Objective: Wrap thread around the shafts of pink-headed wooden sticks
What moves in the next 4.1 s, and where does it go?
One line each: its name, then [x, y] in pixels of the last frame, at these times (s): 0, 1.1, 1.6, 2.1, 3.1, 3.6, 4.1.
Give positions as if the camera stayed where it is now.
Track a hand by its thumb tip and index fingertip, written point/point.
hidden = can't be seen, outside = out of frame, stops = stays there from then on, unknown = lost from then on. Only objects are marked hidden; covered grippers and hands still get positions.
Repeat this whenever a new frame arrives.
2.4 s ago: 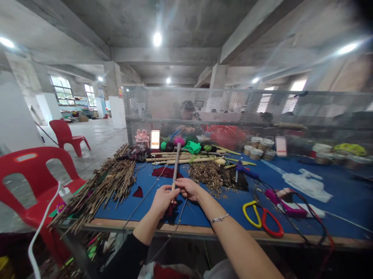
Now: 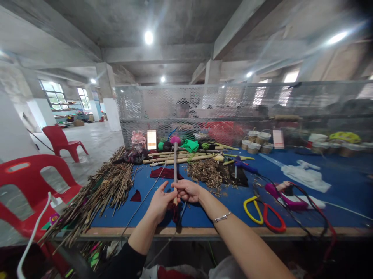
grey thread: [183, 212] [176, 230] [184, 209] [185, 206] [182, 212] stops

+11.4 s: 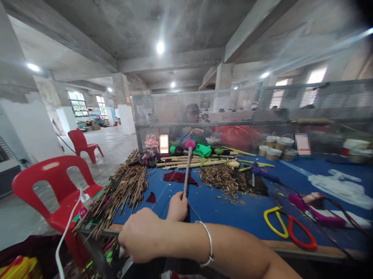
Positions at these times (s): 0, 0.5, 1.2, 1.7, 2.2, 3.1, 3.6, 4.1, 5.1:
grey thread: [196, 213] [201, 220] [204, 225] [208, 225] stops
left hand: [188, 195]/[190, 197] [187, 196]/[189, 199] [194, 193]/[196, 193] [189, 189]/[191, 193] [192, 192]/[190, 191] [193, 194]/[183, 186] [196, 194]/[192, 195] [192, 192]/[191, 196] [196, 198]/[190, 203]
right hand: [133, 250]/[134, 250] outside [190, 195]/[187, 189] [187, 189]/[191, 194] [186, 191]/[189, 193] [188, 188]/[188, 191] [187, 190]/[189, 192] [187, 190]/[190, 193] [186, 191]/[191, 195]

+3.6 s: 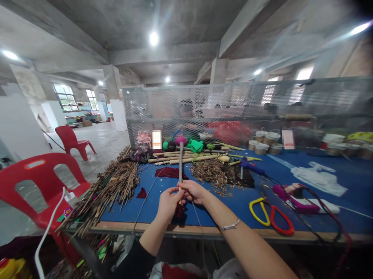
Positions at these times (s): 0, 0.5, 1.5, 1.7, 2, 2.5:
left hand: [185, 189]/[182, 189] [181, 186]/[181, 190] [185, 192]/[180, 197] [184, 189]/[183, 197] stops

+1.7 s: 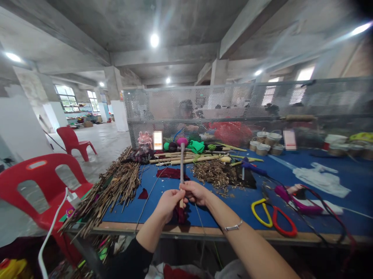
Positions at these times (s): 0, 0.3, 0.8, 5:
right hand: [179, 185]/[183, 190] [179, 185]/[185, 190] [178, 186]/[183, 191] [193, 190]/[193, 187]

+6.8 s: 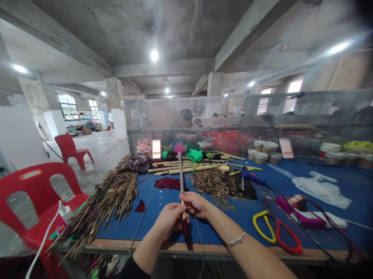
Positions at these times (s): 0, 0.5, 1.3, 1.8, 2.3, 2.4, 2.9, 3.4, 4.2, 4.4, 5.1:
left hand: [188, 204]/[187, 210] [189, 204]/[187, 211] [189, 204]/[191, 208] [187, 201]/[188, 211] [186, 201]/[191, 205] [186, 202]/[189, 209] [187, 204]/[185, 210] [189, 206]/[185, 212] [186, 203]/[183, 208] [186, 204]/[184, 209] [188, 204]/[177, 191]

